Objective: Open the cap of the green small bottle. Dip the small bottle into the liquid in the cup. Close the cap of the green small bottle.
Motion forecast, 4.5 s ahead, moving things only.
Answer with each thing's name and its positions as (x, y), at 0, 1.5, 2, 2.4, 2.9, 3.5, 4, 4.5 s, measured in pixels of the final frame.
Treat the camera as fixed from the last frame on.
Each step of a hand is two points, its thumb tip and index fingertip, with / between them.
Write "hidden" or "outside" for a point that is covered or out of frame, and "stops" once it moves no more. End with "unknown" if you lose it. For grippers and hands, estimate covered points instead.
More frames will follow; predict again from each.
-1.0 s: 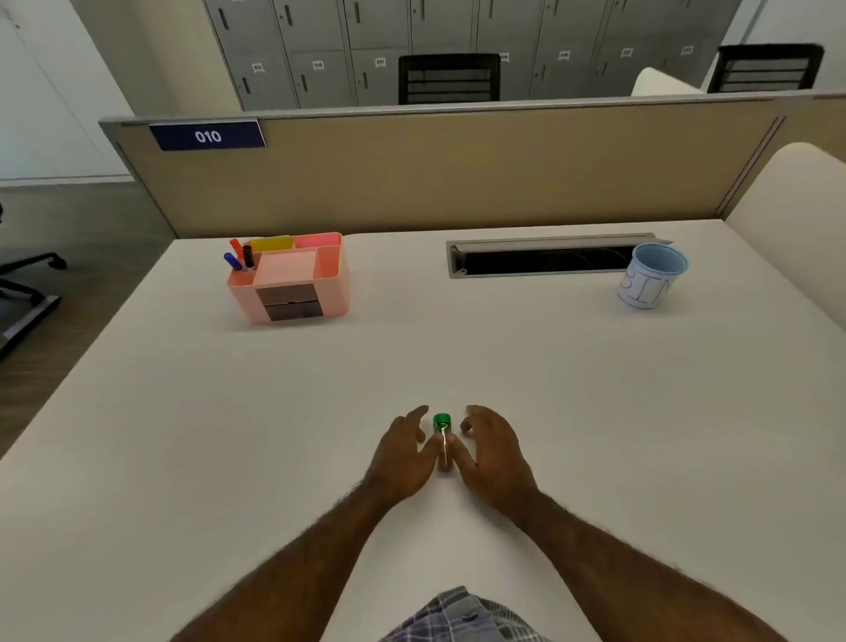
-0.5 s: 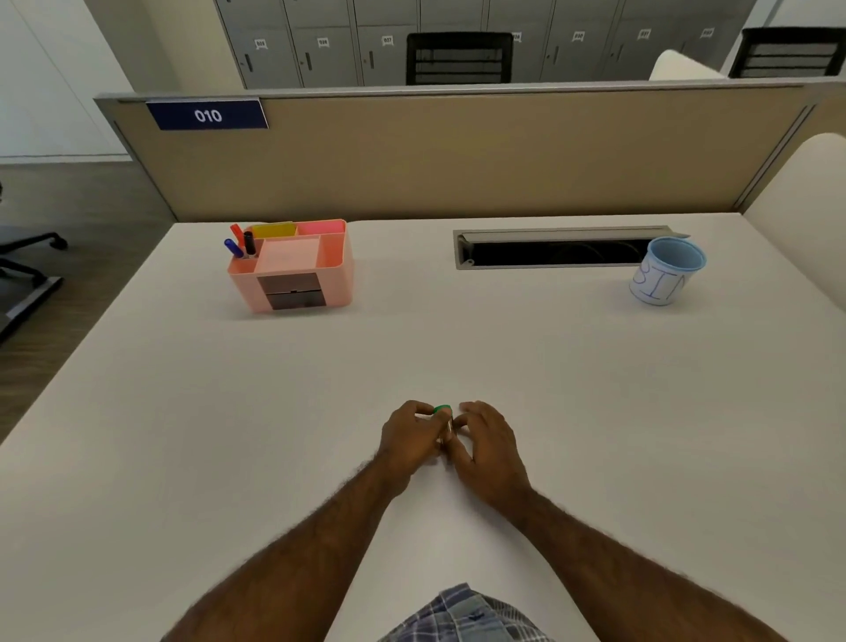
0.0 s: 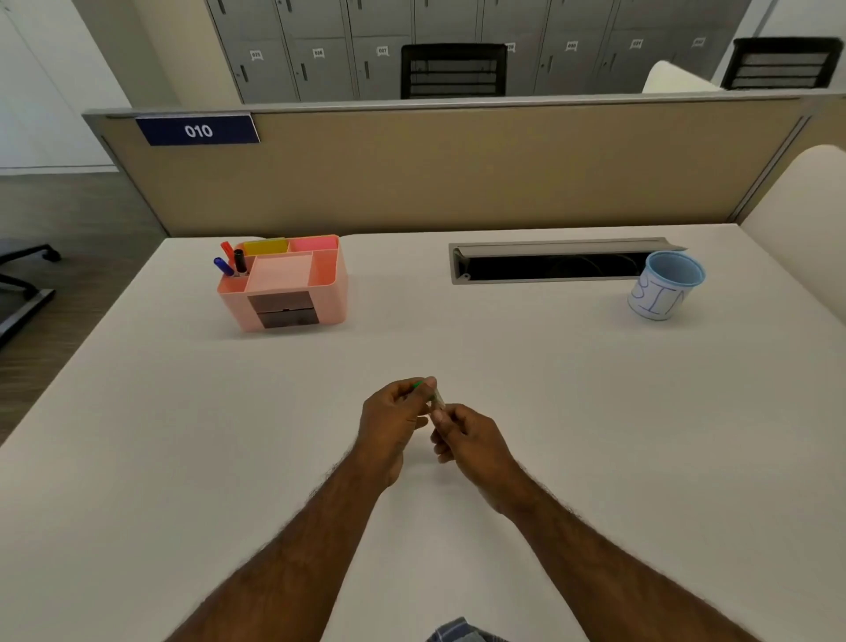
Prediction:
small clear bottle: (439, 404) (620, 259) (700, 263) (692, 262) (690, 255) (566, 301) (456, 398) (449, 406)
green bottle cap: (419, 385) (423, 392) (425, 385) (427, 390) (428, 390) (437, 384) (438, 377) (431, 387)
left hand: (432, 382)/(431, 382) (418, 379)/(424, 377) (419, 375)/(427, 371) (420, 379)/(429, 374) (422, 381)/(430, 376) (433, 375)/(434, 369) (435, 375)/(438, 366) (427, 388)/(430, 376)
right hand: (435, 408)/(426, 422) (609, 270)/(615, 260) (698, 270)/(718, 264) (705, 267)/(707, 258) (694, 261)/(713, 241) (565, 301)/(557, 299) (455, 407)/(460, 392) (435, 414)/(444, 396)

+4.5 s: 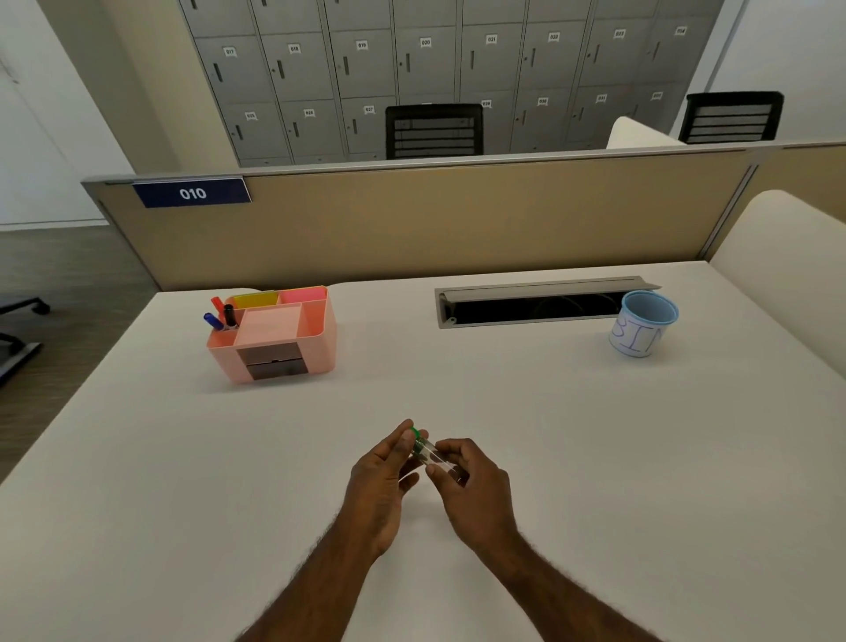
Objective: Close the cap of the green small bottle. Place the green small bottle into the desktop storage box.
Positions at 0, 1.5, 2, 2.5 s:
small clear bottle: (436, 457) (403, 435) (326, 373) (271, 314)
green bottle cap: (418, 438) (390, 406) (334, 351) (291, 311)
left hand: (413, 440)/(417, 427) (381, 409)/(399, 396) (280, 352)/(275, 348) (268, 366)/(244, 336)
right hand: (423, 466)/(431, 446) (404, 416)/(376, 430) (321, 369)/(329, 359) (284, 321)/(287, 309)

